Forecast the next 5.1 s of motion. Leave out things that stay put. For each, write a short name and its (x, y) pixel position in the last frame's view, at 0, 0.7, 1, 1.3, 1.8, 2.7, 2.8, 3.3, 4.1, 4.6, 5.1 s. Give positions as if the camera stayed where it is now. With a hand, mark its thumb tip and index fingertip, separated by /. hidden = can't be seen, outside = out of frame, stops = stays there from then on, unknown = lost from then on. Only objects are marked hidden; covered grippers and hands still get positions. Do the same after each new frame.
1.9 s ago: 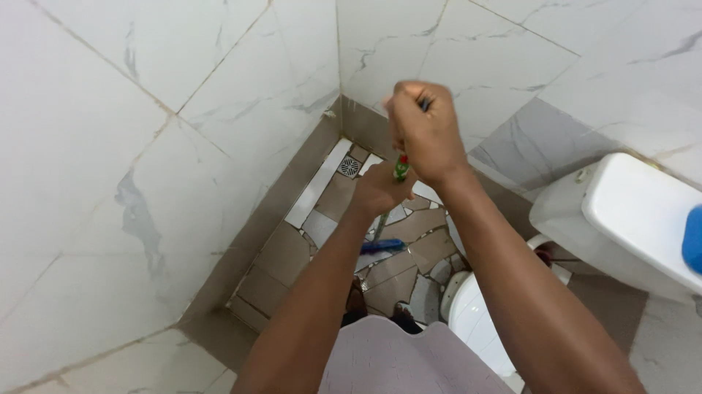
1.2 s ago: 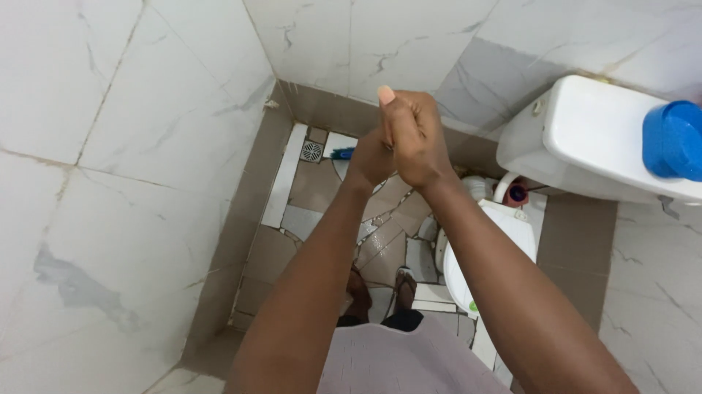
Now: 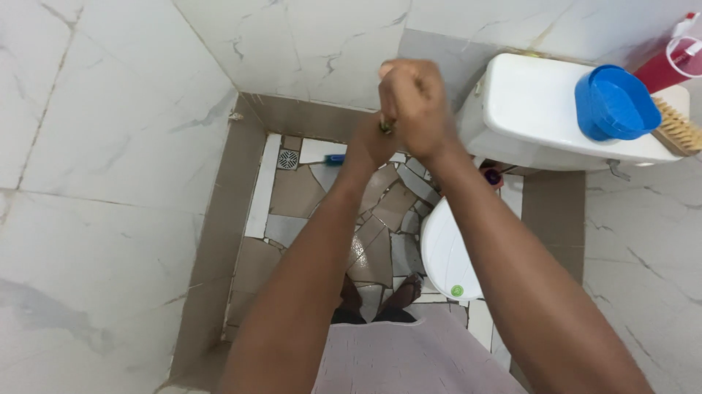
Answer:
long-handled scrub broom with green handle and blue head: (386, 128) (425, 158) (440, 163) (450, 136) (431, 131) (453, 145) (441, 138) (400, 152) (414, 156) (436, 151) (459, 182)
left hand: (401, 128)/(397, 127) (439, 165)/(429, 176) (456, 164)/(439, 178) (461, 132)/(446, 147) (439, 136)/(428, 137) (455, 135)/(441, 147) (438, 134)/(431, 142) (406, 147)/(393, 156) (425, 152)/(412, 169) (460, 158)/(450, 156) (477, 184)/(454, 203)
right hand: (389, 67)/(399, 105) (433, 74)/(449, 110) (457, 73)/(476, 111) (482, 43)/(498, 93) (449, 83)/(458, 120) (484, 58)/(502, 105) (471, 62)/(489, 107) (410, 101)/(429, 132) (418, 72)/(441, 111) (447, 111)/(460, 144) (493, 115)/(500, 156)

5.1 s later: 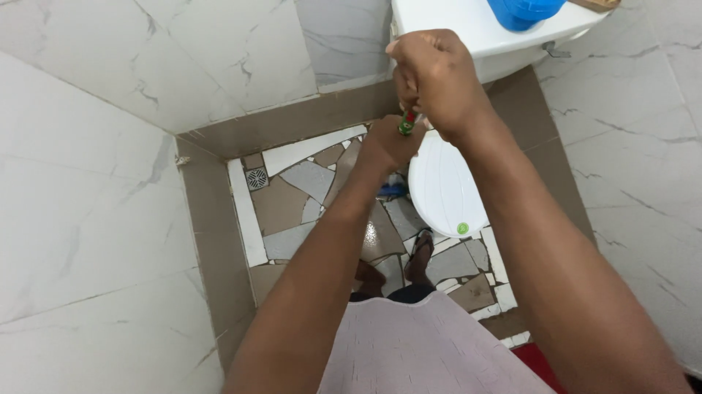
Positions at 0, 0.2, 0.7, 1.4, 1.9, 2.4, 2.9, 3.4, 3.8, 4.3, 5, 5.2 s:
long-handled scrub broom with green handle and blue head: (405, 128) (413, 131) (420, 112) (453, 132) (486, 164) (448, 210) (473, 249) (482, 272) (396, 255) (364, 254) (348, 274) (324, 267)
left hand: (427, 122)/(414, 150) (431, 123)/(418, 150) (431, 112)/(426, 107) (453, 130)/(443, 141) (477, 154)/(457, 161) (437, 184)/(425, 185) (455, 216)/(450, 219) (455, 218)/(455, 235) (392, 206)/(386, 217) (375, 218)/(365, 219) (356, 215)/(359, 225) (342, 212)/(341, 217)
right hand: (398, 47)/(422, 85) (406, 45)/(436, 86) (438, 55)/(448, 98) (480, 60)/(500, 95) (525, 101)/(545, 135) (473, 215)/(506, 223) (489, 245)/(524, 262) (545, 296)/(534, 296) (391, 299)/(432, 278) (336, 273)/(383, 275) (267, 290)/(333, 296) (248, 288)/(317, 289)

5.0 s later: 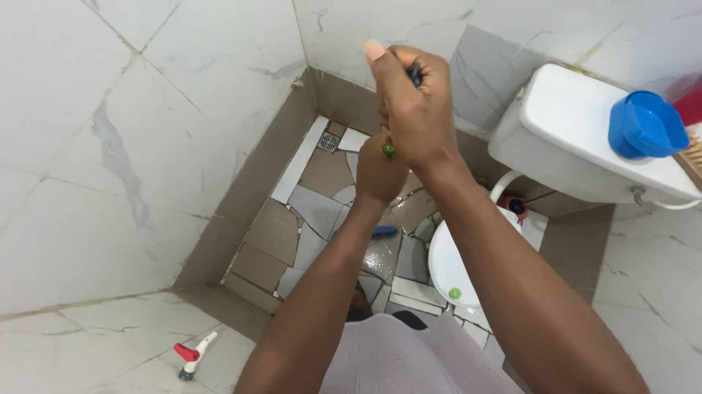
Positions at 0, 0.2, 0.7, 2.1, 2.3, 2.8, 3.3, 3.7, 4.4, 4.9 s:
long-handled scrub broom with green handle and blue head: (388, 149) (376, 136) (358, 158) (350, 130) (356, 150) (356, 171) (323, 142) (313, 176) (350, 197) (319, 199)
left hand: (413, 141)/(406, 155) (405, 135)/(398, 143) (383, 157)/(377, 156) (374, 133)/(368, 134) (377, 149)/(369, 153) (379, 170)/(378, 176) (348, 137)/(342, 141) (336, 167)/(330, 169) (359, 190)/(351, 209) (338, 186)/(321, 173)
right hand: (376, 51)/(395, 101) (363, 50)/(385, 100) (335, 108)/(365, 136) (330, 82)/(355, 112) (329, 90)/(355, 117) (315, 101)/(345, 137) (292, 82)/(319, 121) (281, 149)/(314, 166) (303, 137)/(335, 165) (292, 170)/(328, 191)

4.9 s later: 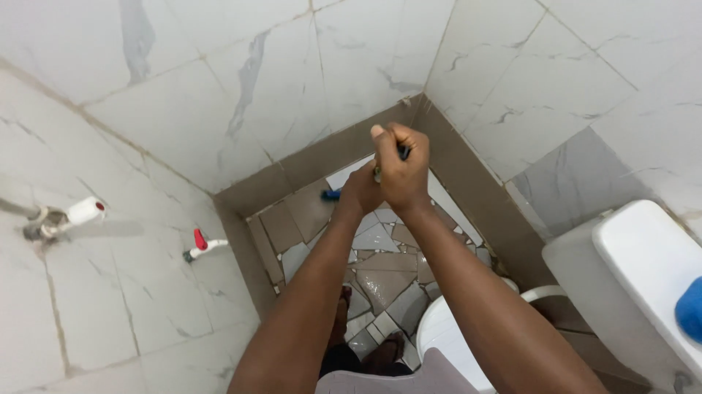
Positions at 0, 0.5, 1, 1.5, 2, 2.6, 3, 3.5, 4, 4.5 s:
long-handled scrub broom with green handle and blue head: (376, 175) (368, 210) (381, 242) (336, 218) (319, 233) (330, 259) (289, 240) (261, 237) (278, 249) (291, 241)
left hand: (395, 181)/(388, 165) (382, 207)/(374, 204) (393, 231)/(386, 249) (359, 201)/(351, 202) (340, 222)/(334, 219) (359, 249)/(349, 251) (314, 212)/(307, 216) (282, 216)/(275, 213) (305, 234)/(293, 236) (317, 225)/(305, 218)
right hand: (376, 130)/(391, 162) (353, 179)/(382, 201) (348, 184)/(371, 211) (319, 175)/(345, 209) (291, 211)/(323, 228) (283, 218)/(322, 240) (242, 217)/(282, 238) (228, 228)/(258, 240) (230, 225)/(267, 237) (232, 199)/(267, 221)

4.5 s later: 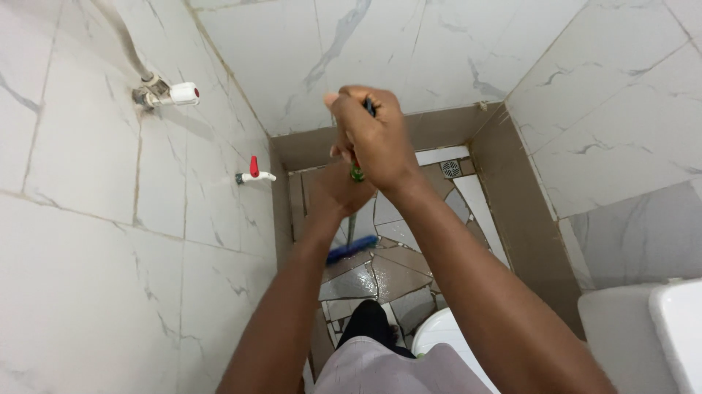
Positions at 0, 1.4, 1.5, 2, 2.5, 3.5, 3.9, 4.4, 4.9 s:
long-handled scrub broom with green handle and blue head: (356, 174) (292, 92) (299, 103) (308, 140) (300, 105) (323, 141) (339, 105) (346, 94) (359, 103)
left hand: (379, 174)/(366, 167) (321, 103)/(314, 102) (322, 111)/(311, 116) (320, 156)/(316, 168) (325, 108)/(314, 111) (341, 151)/(336, 175) (354, 124)/(347, 133) (374, 97)/(368, 93) (380, 119)/(372, 134)
right hand: (333, 98)/(356, 132) (261, 34)/(289, 49) (263, 31)/(291, 53) (263, 60)/(293, 82) (270, 39)/(303, 63) (283, 63)/(314, 84) (311, 11)/(340, 44) (328, 42)/(354, 56) (331, 29)/(359, 45)

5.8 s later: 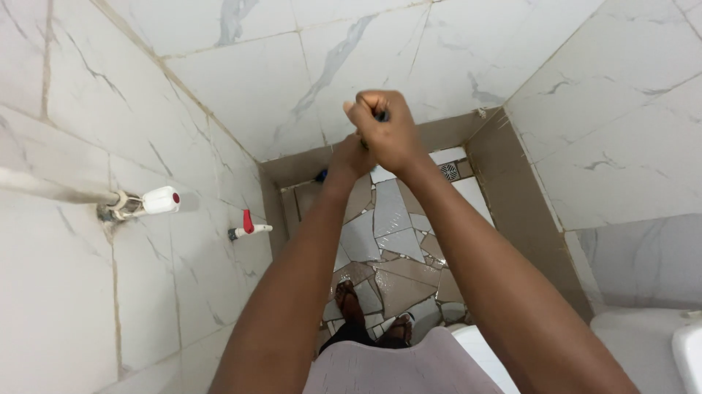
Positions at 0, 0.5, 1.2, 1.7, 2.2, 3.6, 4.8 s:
long-handled scrub broom with green handle and blue head: (364, 144) (377, 171) (416, 189) (381, 172) (381, 214) (352, 243) (341, 356)
left hand: (381, 145)/(372, 141) (394, 166)/(388, 171) (425, 182)/(411, 198) (394, 163)/(385, 166) (392, 202)/(384, 205) (373, 218)/(364, 215) (353, 319)/(347, 334)
right hand: (348, 105)/(381, 126) (354, 130)/(391, 148) (399, 117)/(432, 148) (375, 147)/(408, 163) (371, 186)/(407, 204) (341, 240)/(378, 256) (300, 323)/(328, 344)

